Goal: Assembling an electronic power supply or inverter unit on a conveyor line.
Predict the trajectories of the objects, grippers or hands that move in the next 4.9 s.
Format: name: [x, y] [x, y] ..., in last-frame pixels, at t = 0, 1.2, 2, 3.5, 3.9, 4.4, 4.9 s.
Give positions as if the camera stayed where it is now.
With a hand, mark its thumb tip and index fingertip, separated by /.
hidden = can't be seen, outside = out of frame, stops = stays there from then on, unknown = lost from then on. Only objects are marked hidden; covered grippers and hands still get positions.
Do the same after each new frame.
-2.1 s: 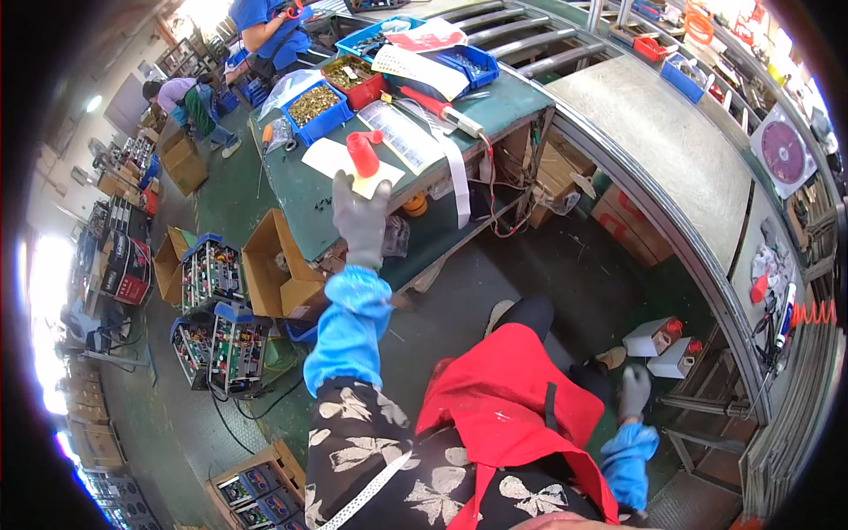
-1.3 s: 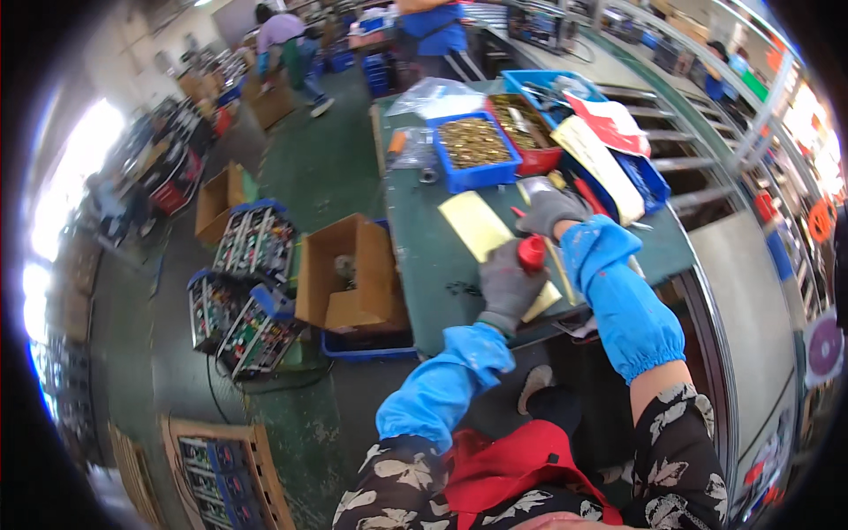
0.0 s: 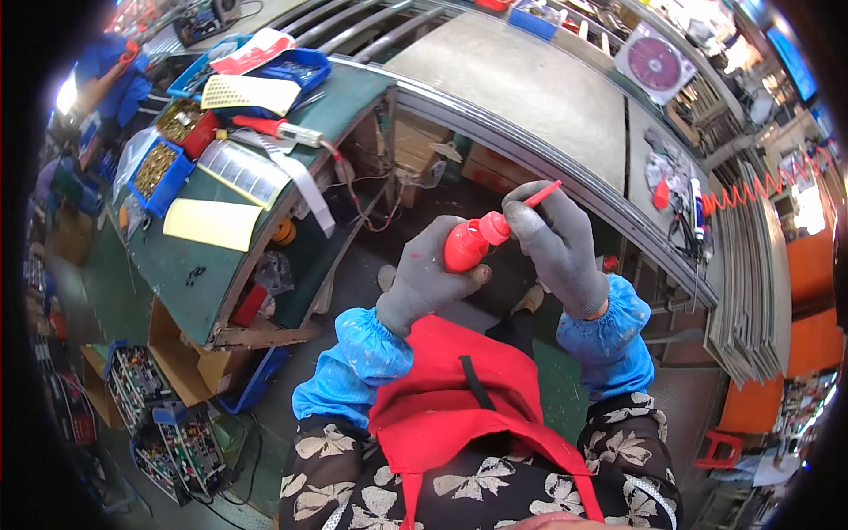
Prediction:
red squeeze bottle: [464, 248] [588, 298] [583, 299] [576, 267] [571, 300] [558, 308] [581, 286]
red nozzle cap: [510, 217] [644, 283] [636, 275] [625, 236] [623, 264] [605, 263] [630, 262]
left hand: [484, 272]/[470, 231] [589, 333]/[599, 290] [577, 349]/[604, 301] [580, 287]/[579, 248] [572, 344]/[592, 307] [547, 350]/[572, 318] [578, 305]/[575, 270]
right hand: [515, 211]/[511, 207] [610, 309]/[613, 279] [607, 307]/[606, 272] [590, 248]/[597, 231] [599, 293]/[591, 261] [569, 299]/[566, 276] [594, 256]/[593, 259]

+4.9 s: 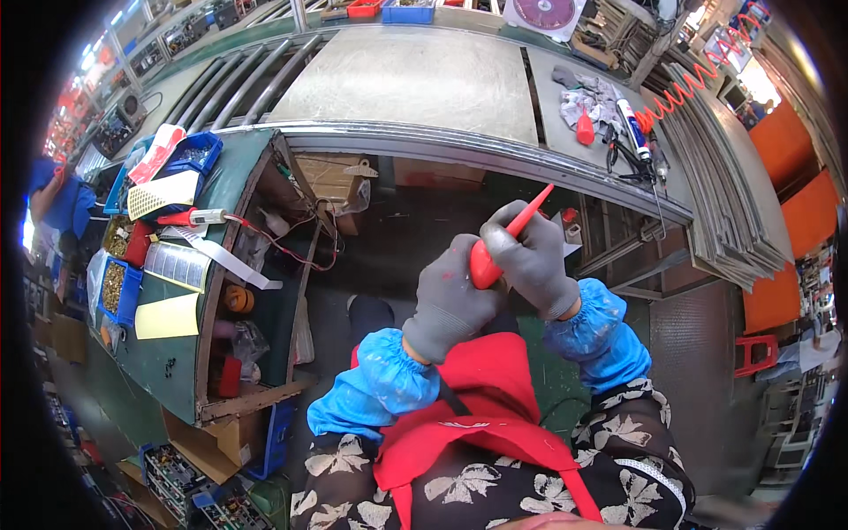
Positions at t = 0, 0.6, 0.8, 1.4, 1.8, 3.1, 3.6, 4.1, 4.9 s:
red squeeze bottle: [485, 265] [526, 93] [557, 96] [597, 69] [613, 78] [614, 69] [609, 75] [611, 74] [538, 3]
red nozzle cap: [522, 220] [541, 66] [582, 87] [612, 64] [626, 74] [625, 65] [627, 72] [631, 71] outside
grey wiping glove: [564, 77] [564, 77] [564, 77] [566, 84] [603, 99] [598, 98] [588, 78] [583, 104] [587, 97]
left hand: [500, 283]/[483, 247] [526, 192]/[521, 163] [545, 153]/[535, 129] [562, 82]/[552, 76] [598, 100]/[595, 96] [599, 107]/[603, 103] [594, 90]/[595, 75] [597, 122]/[602, 115] [529, 91]/[505, 88]
right hand: [487, 228]/[490, 231] [507, 153]/[515, 151] [565, 112]/[573, 115] [598, 94]/[601, 103] [609, 107]/[608, 113] [606, 104]/[606, 108] [611, 105]/[608, 115] [616, 103]/[613, 113] [538, 68]/[529, 67]

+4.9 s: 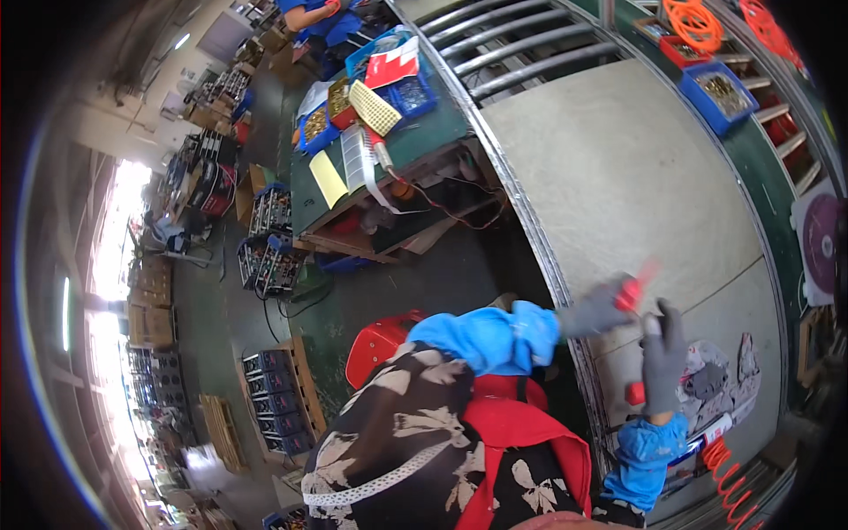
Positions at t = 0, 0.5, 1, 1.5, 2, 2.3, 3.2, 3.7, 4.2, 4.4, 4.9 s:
red squeeze bottle: [628, 297] [321, 175] stops
red nozzle cap: [644, 276] [297, 157] [297, 161] [297, 165] stops
large grey board: [623, 179] [623, 179] [623, 179] [623, 179] [623, 179] [623, 179] [623, 180] [641, 205] [655, 371] [615, 462] outside
left hand: [635, 320]/[633, 290] [328, 167]/[322, 168] [336, 182]/[331, 181] [413, 167]/[411, 159] [558, 181]/[558, 167] [564, 149]/[561, 134] [538, 87]/[526, 94] [538, 89]/[551, 105] [646, 145]/[652, 165] [706, 227]/[695, 252] outside/[680, 526]
right hand: [650, 320]/[657, 306] [373, 243]/[382, 227] [379, 299]/[395, 294] [427, 303]/[446, 297] [517, 314]/[534, 308] [543, 263]/[558, 255] [615, 311]/[618, 341] [634, 350]/[623, 367] [444, 458]/[453, 450] [413, 458]/[422, 454] outside

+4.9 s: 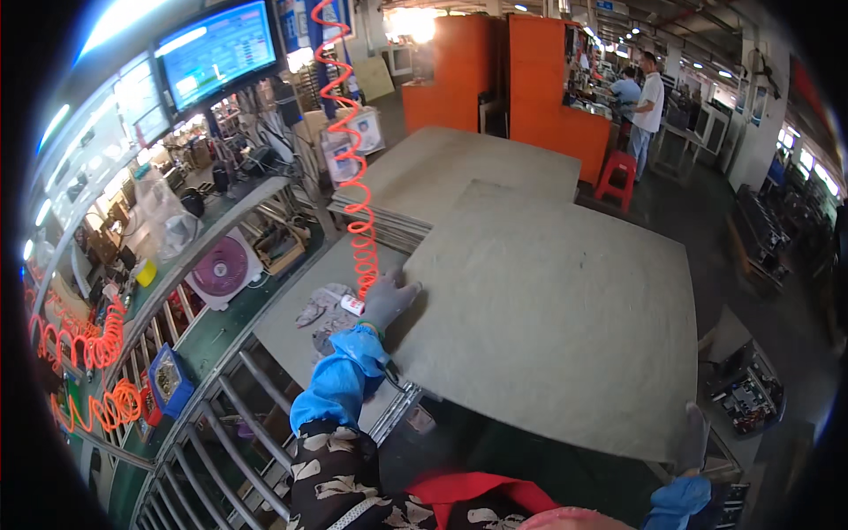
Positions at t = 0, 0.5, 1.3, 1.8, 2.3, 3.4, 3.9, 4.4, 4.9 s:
large grey board: [550, 318] [513, 218] [500, 198] [500, 198] [500, 198] [500, 198] hidden hidden hidden
left hand: [416, 282]/[402, 276] [480, 267]/[476, 252] [417, 270]/[409, 269] outside outside [567, 523]/[569, 526] outside outside outside
right hand: [694, 403]/[684, 406] [632, 296]/[632, 305] [586, 292]/[580, 297] [568, 361]/[569, 358] [534, 384]/[532, 382] [432, 498]/[428, 494] [407, 467]/[409, 464] [403, 480]/[406, 476] [408, 513]/[407, 507]

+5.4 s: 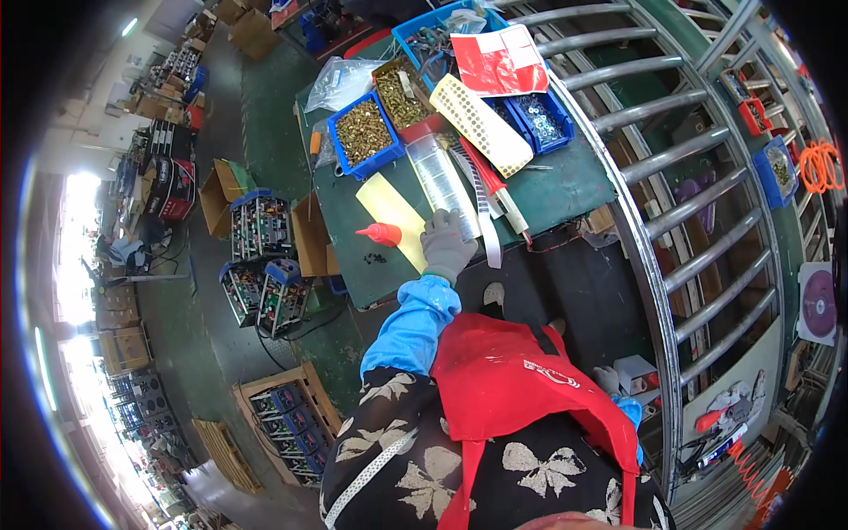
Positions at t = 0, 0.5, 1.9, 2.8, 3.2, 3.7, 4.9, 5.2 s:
red squeeze bottle: [384, 235] [386, 235] [350, 217] stops
red nozzle cap: [363, 232] [364, 232] [330, 213] stops
red plastic stool: hidden hidden hidden hidden hidden hidden [485, 365] [513, 347]
grey work glove with green cuff: hidden hidden hidden [522, 273] [439, 185] [433, 173] stops
silver label sheet: [440, 179] [452, 200] stops
left hand: [471, 247]/[454, 213] [408, 239]/[374, 237] [547, 230]/[551, 220] [483, 202]/[491, 219] [397, 159]/[399, 161] [456, 208]/[455, 200] [431, 221]/[422, 210] [441, 226]/[438, 215]
right hand: [590, 373]/[592, 370] [590, 367]/[589, 366] [551, 246]/[540, 228] [538, 292]/[523, 270] [589, 333]/[582, 332] [575, 357]/[573, 357] [467, 381]/[465, 382] [506, 364]/[505, 358]

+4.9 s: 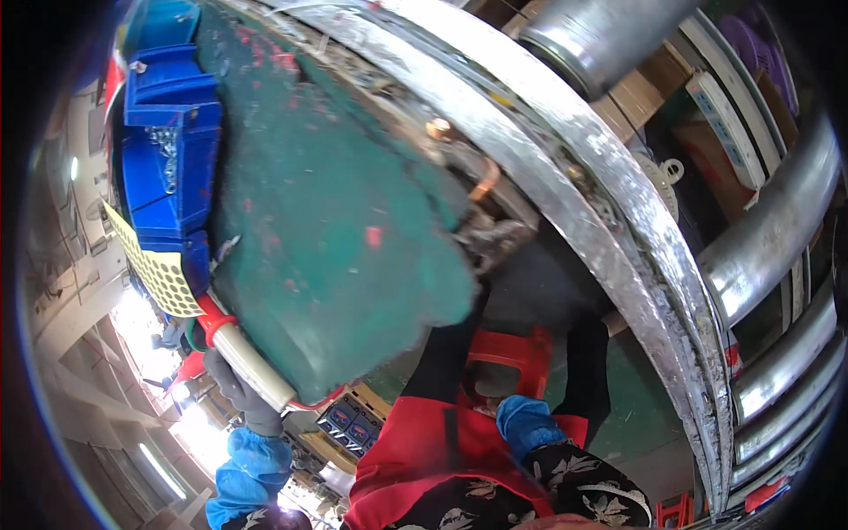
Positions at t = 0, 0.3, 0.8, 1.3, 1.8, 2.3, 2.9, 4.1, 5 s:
red plastic stool: [504, 364] [528, 343] [552, 303] hidden hidden hidden hidden hidden hidden
grey work glove with green cuff: [185, 318] [185, 318] [185, 318] [185, 318] [177, 342] [180, 352] [177, 397] stops
long white label strip: [266, 362] [266, 362] [266, 362] [266, 362] [266, 362] [266, 362] [266, 362] [285, 493] [299, 516]
small yellow sticker piece: hidden hidden hidden hidden hidden [194, 232] [204, 219] [231, 499] [242, 512]
left hand: [240, 357]/[228, 342] [249, 360]/[242, 343] [243, 321]/[237, 310] [233, 311]/[225, 298] [191, 267]/[186, 257] [211, 276]/[199, 266] [176, 224]/[190, 215] [225, 509]/[210, 479] [235, 525]/[223, 490]
right hand: [475, 403]/[479, 396] [515, 380]/[519, 363] [565, 322]/[571, 316] [336, 358]/[343, 313] [322, 386]/[342, 357] [315, 321]/[304, 308] [313, 323]/[313, 317] [265, 513]/[237, 492] outside/[239, 512]

